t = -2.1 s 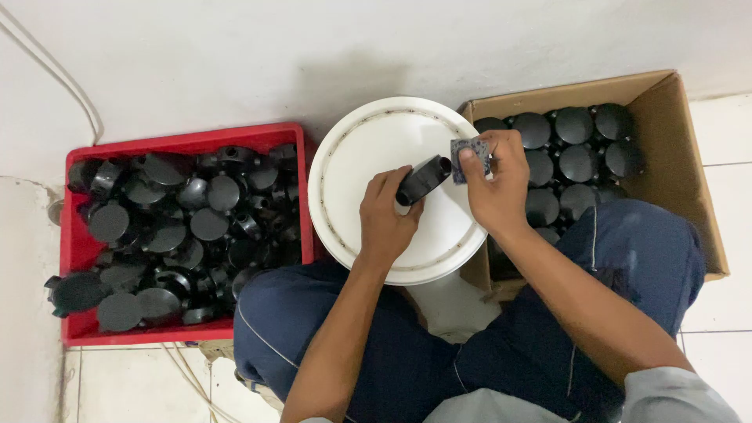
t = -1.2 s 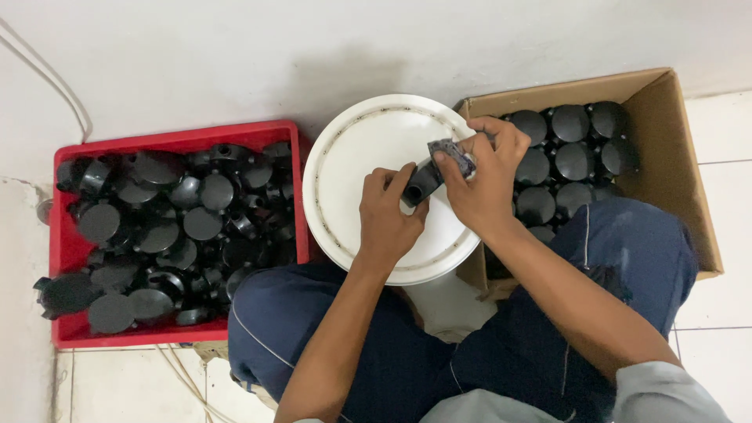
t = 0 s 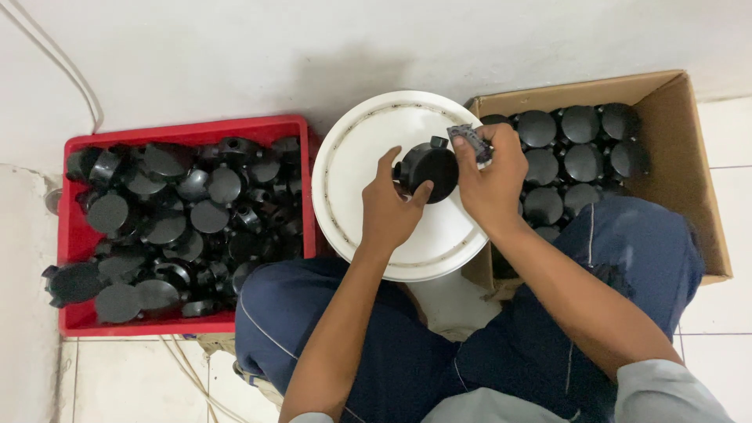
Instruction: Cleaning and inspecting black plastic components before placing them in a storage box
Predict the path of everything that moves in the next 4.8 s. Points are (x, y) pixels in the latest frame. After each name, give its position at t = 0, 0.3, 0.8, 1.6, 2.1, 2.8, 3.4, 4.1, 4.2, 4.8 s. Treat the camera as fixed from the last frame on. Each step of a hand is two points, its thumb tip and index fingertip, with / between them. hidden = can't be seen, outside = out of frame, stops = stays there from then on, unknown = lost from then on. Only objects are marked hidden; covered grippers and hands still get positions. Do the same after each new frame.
small gray-blue cleaning pad: (469, 141) (468, 146) (428, 181) (425, 147) (426, 147) (449, 161) (432, 161) (430, 154) (440, 147) (423, 185)
left hand: (428, 186)/(398, 153) (436, 204)/(389, 145) (428, 203)/(385, 142) (429, 203)/(384, 141) (430, 198)/(385, 137) (436, 200)/(404, 149) (437, 191)/(413, 167) (433, 189)/(414, 176) (439, 186)/(414, 176) (373, 156)/(388, 134)
right hand: (456, 140)/(472, 142) (470, 152)/(474, 141) (433, 201)/(421, 197) (423, 174)/(410, 169) (425, 172)/(411, 166) (469, 165)/(453, 156) (452, 183)/(431, 176) (450, 168)/(434, 156) (462, 162)/(449, 150) (437, 211)/(417, 202)

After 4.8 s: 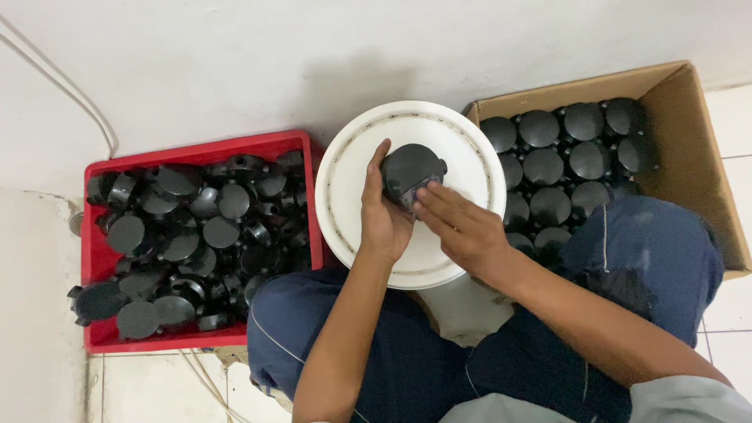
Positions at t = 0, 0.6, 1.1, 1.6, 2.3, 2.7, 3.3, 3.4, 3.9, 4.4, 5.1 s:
round black plastic junction box: (412, 173) (409, 178) (415, 178) (419, 185) (368, 175) (412, 182) (589, 187) (643, 187) (686, 204) (634, 199) (630, 193)
small gray-blue cleaning pad: (421, 192) (428, 169) (418, 180) (414, 186) (428, 185) (431, 185) stops
left hand: (369, 165)/(384, 142) (363, 161)/(389, 143) (378, 171)/(397, 152) (382, 171)/(404, 154) (317, 174)/(339, 152) (357, 167)/(394, 148) (561, 173)/(556, 168) (616, 176)/(605, 157) (640, 203)/(622, 200) (637, 221)/(617, 209) (634, 219)/(612, 204)
right hand: (435, 216)/(414, 208) (450, 186)/(431, 173) (424, 212)/(404, 203) (439, 192)/(414, 187) (440, 200)/(425, 192) (467, 182)/(463, 153) (628, 205)/(629, 162) (694, 208)/(687, 178) (706, 215)/(706, 209) (642, 208)/(645, 212) (638, 207)/(649, 208)

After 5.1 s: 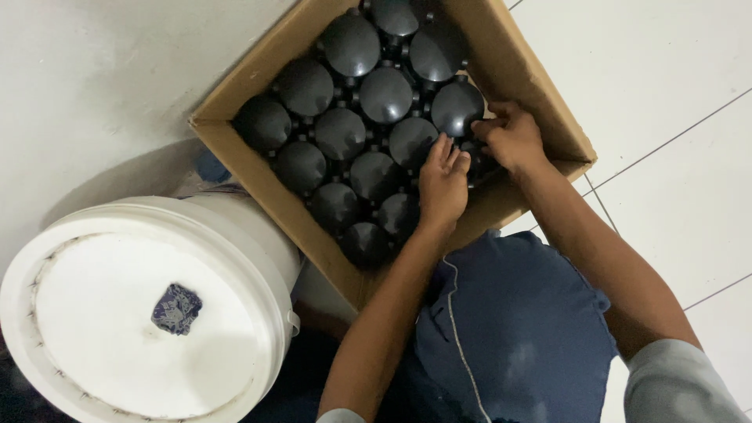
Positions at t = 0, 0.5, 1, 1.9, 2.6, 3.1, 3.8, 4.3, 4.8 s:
small gray-blue cleaning pad: (176, 309) (176, 309) (176, 309) (176, 309) (176, 309) (176, 309) (170, 304) (165, 301) (165, 331)
round black plastic junction box: hidden hidden hidden hidden (97, 380) outside (114, 396) (157, 375) (145, 394)
left hand: (465, 154)/(443, 134) (383, 168)/(385, 175) outside (80, 414)/(79, 400) (99, 385)/(94, 376) outside (104, 404)/(81, 363) (131, 398)/(106, 369) (188, 414)/(87, 380)
right hand: (470, 124)/(489, 109) (475, 111)/(486, 68) outside (55, 401)/(63, 380) (85, 383)/(89, 375) outside (126, 403)/(79, 395) (171, 311)/(159, 311) (151, 349)/(127, 330)

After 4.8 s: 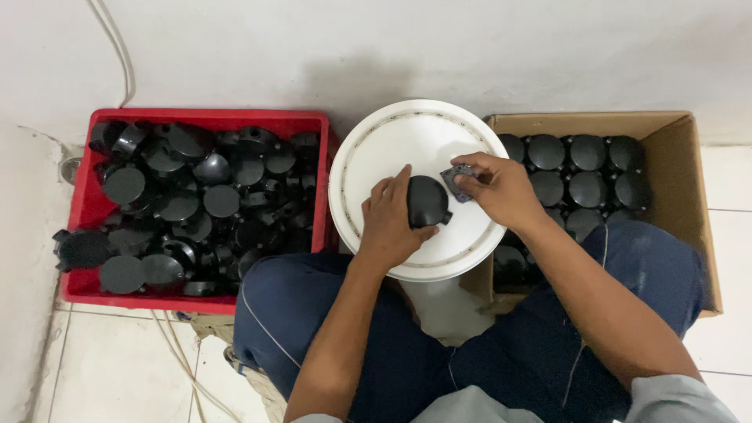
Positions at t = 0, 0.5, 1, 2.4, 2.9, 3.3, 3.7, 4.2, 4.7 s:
small gray-blue cleaning pad: (459, 181) (425, 176) (439, 169) (459, 212) (459, 210) (450, 204) (453, 210) (454, 215) (444, 203)
round black plastic junction box: (424, 201) (424, 199) (425, 198) (439, 187) stops
left hand: (435, 232)/(409, 168) (440, 230)/(401, 161) (440, 231)/(395, 161) (452, 202)/(454, 195) (448, 199)/(435, 183) (444, 194)/(442, 187) (448, 195)/(449, 190) (448, 197)/(449, 190) (434, 187)/(432, 184)
right hand: (459, 180)/(456, 162) (438, 185)/(426, 176) (439, 187)/(426, 179) (466, 205)/(463, 201) (458, 201)/(453, 197) (460, 197)/(457, 188) (457, 197)/(455, 191) (466, 193)/(463, 197) (449, 202)/(449, 197)

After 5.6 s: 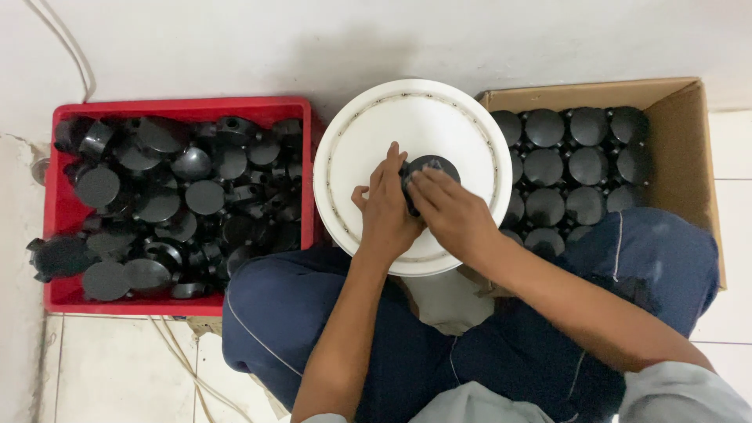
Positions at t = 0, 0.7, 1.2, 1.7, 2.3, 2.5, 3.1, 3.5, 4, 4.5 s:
small gray-blue cleaning pad: (430, 167) (444, 178) (445, 189) (440, 193) (448, 193) (470, 183) (477, 161) (449, 157) (439, 149) (444, 153)
round black plastic junction box: (429, 182) (431, 181) (430, 183) (430, 182) (430, 182) (431, 185) (444, 176) (435, 180) (430, 178) (427, 177)
left hand: (432, 212)/(392, 148) (433, 216)/(385, 145) (432, 216)/(383, 147) (428, 214)/(383, 145) (429, 216)/(387, 147) (434, 220)/(399, 151) (443, 193)/(433, 155) (445, 195)/(428, 153) (438, 194)/(420, 153) (433, 196)/(417, 159)
right hand: (423, 196)/(410, 189) (451, 200)/(436, 189) (449, 210)/(435, 202) (438, 221)/(424, 214) (447, 218)/(436, 212) (478, 202)/(461, 194) (481, 168)/(479, 147) (465, 177)/(444, 170) (462, 166)/(442, 153) (460, 168)/(436, 163)

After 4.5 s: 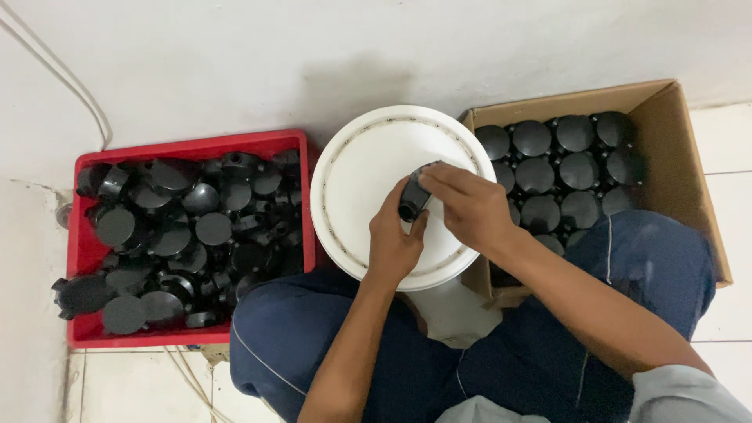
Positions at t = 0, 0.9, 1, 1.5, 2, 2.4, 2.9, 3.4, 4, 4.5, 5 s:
small gray-blue cleaning pad: (428, 170) (440, 167) (458, 154) (437, 175) (443, 172) (469, 177) (468, 184) (450, 169) (471, 191) (482, 194) (478, 196)
round black plastic junction box: (415, 194) (425, 188) (427, 186) (427, 194) (426, 193) (429, 190) (423, 187) (427, 189) (433, 192) stops
left hand: (422, 212)/(405, 178) (434, 196)/(415, 170) (437, 199)/(412, 174) (442, 200)/(426, 171) (441, 202)/(424, 174) (441, 205)/(422, 176) (431, 195)/(409, 171) (434, 200)/(417, 169) (433, 204)/(428, 173) (434, 206)/(445, 181) (432, 201)/(430, 173)
right hand: (444, 183)/(421, 181) (462, 177)/(443, 171) (482, 165)/(463, 151) (458, 186)/(437, 176) (456, 187)/(437, 181) (488, 184)/(471, 174) (488, 185)/(470, 173) (465, 185)/(449, 169) (470, 189)/(458, 174) (469, 183)/(463, 185) (468, 194)/(462, 178)

